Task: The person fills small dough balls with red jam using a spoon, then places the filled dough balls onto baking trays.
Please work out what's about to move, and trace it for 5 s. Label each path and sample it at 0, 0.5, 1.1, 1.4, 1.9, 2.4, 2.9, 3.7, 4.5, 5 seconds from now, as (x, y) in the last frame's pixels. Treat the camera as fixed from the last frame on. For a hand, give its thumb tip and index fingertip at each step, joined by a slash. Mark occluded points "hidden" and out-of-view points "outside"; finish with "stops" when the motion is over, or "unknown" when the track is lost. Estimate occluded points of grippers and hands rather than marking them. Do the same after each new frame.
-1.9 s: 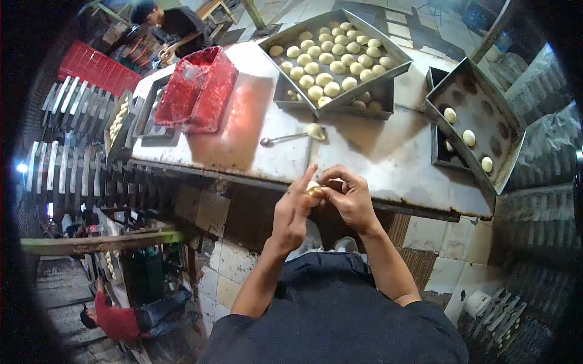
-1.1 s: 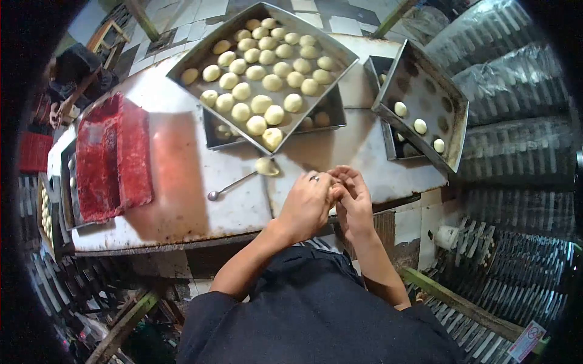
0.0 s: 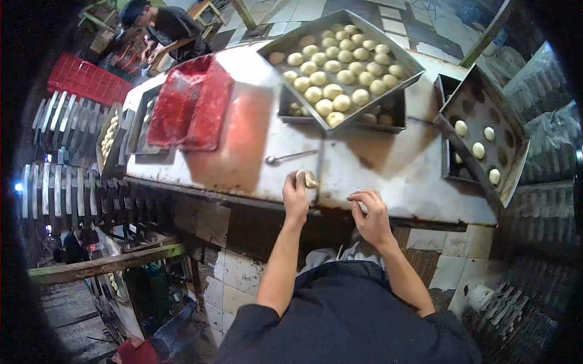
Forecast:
metal spoon: (291, 157) (291, 157) (219, 132) (184, 122) (192, 137) (177, 144) (266, 165) (274, 167) stops
pale dough ball: (309, 179) (248, 206) (230, 163) (207, 169) (181, 178) (194, 161) (198, 182) (208, 272) (345, 272) (426, 223)
left hand: (303, 173)/(306, 173) (245, 203)/(255, 201) (223, 162)/(231, 170) (193, 161)/(202, 164) (171, 165)/(176, 174) (179, 158)/(185, 153) (181, 182)/(190, 175) (191, 289)/(189, 279) (347, 287)/(355, 286) (388, 202)/(386, 201)
right hand: (356, 202)/(354, 199) (242, 196)/(249, 192) (212, 169)/(214, 168) (173, 123)/(171, 117) (182, 133)/(185, 134) (165, 147)/(165, 146) (259, 168)/(259, 167) (194, 288)/(194, 282) (356, 302)/(357, 296) (387, 197)/(388, 183)

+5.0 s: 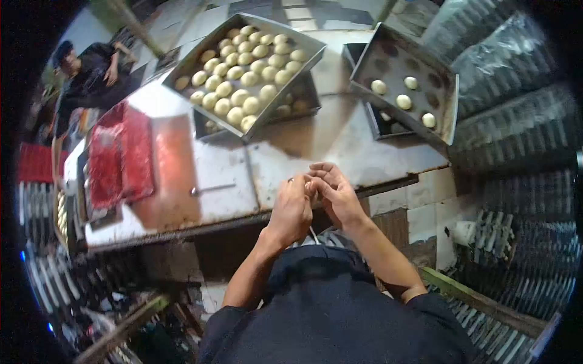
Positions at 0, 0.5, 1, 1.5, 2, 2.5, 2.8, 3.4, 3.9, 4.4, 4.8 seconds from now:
metal spoon: (212, 189) (212, 189) (212, 189) (212, 189) (212, 189) (205, 189) (129, 163) (127, 187) (120, 204) (224, 176) (232, 178)
pale dough ball: (365, 189) (407, 133) (431, 97) stops
pale dough ball: (268, 92) (268, 92) (268, 92) (266, 86) (290, 195) (156, 245) (137, 233) (124, 228) (127, 211) (150, 217) (158, 297)
left hand: (316, 185)/(315, 185) (404, 134)/(409, 128) (344, 99)/(342, 91) (273, 96)/(270, 85) (294, 195)/(298, 194) (147, 246)/(152, 239) (131, 231)/(137, 229) (119, 223)/(126, 225) (120, 212)/(125, 206) (143, 224)/(148, 210) (155, 311)/(143, 290)
right hand: (315, 180)/(313, 166) (410, 132)/(394, 123) (434, 88)/(439, 78) (360, 152)/(359, 140) (319, 209)/(317, 196) (209, 192)/(210, 188) (123, 171)/(121, 169) (118, 189)/(120, 188) (107, 209)/(110, 206) (221, 181)/(219, 176) (161, 310)/(147, 292)

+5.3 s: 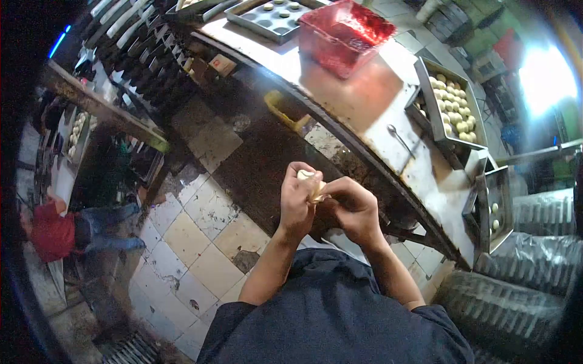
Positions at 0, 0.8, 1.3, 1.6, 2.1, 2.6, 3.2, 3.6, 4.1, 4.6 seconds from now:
metal spoon: (401, 141) (401, 141) (401, 141) (401, 141) (401, 141) (401, 141) (401, 141) (389, 118) (363, 42) (370, 69)
pale dough ball: (311, 183) (441, 223) (448, 183) (472, 185) (495, 187) stops
pale dough ball: (464, 137) (464, 137) (464, 137) (464, 137) (464, 137) (461, 128) (366, 131) (360, 113) (331, 76) (292, 58)
left hand: (311, 173)/(314, 166) (455, 225)/(453, 220) (466, 170)/(458, 176) (489, 179)/(491, 175) (478, 146)/(475, 142) (469, 123)/(468, 124) (366, 114)/(371, 120) (367, 98)/(368, 105) (332, 60)/(335, 69) (297, 44)/(298, 50)
right hand: (323, 203)/(320, 188) (457, 234)/(461, 227) (462, 173)/(466, 166) (485, 183)/(481, 178) (496, 185)/(499, 180) (459, 194)/(460, 188) (380, 127)/(381, 122) (397, 112)/(394, 112) (369, 28)/(368, 26) (339, 47)/(339, 49)

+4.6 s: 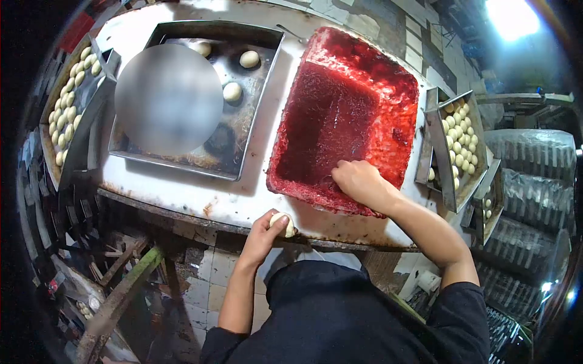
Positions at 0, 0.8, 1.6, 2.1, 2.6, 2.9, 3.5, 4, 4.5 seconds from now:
metal spoon: (394, 208) (396, 226) (407, 217) stops
pale dough ball: (283, 225) (376, 222) (355, 334) (411, 310) (445, 272) (447, 253) (473, 232) (496, 206) (495, 206)
left hand: (286, 217)/(291, 222) (386, 239)/(394, 226) (363, 363)/(366, 353) (428, 335)/(430, 331) (463, 283)/(461, 279) (472, 258)/(469, 259) (496, 237)/(497, 228) (483, 223)/(483, 215) (469, 169)/(467, 155)
right hand: (344, 181)/(344, 180) (410, 237)/(411, 236) (371, 363)/outside (425, 332)/(429, 330) (464, 289)/(466, 286) (471, 262)/(471, 258) (491, 237)/(488, 231) (502, 222)/(505, 218) (486, 258)/(488, 254)

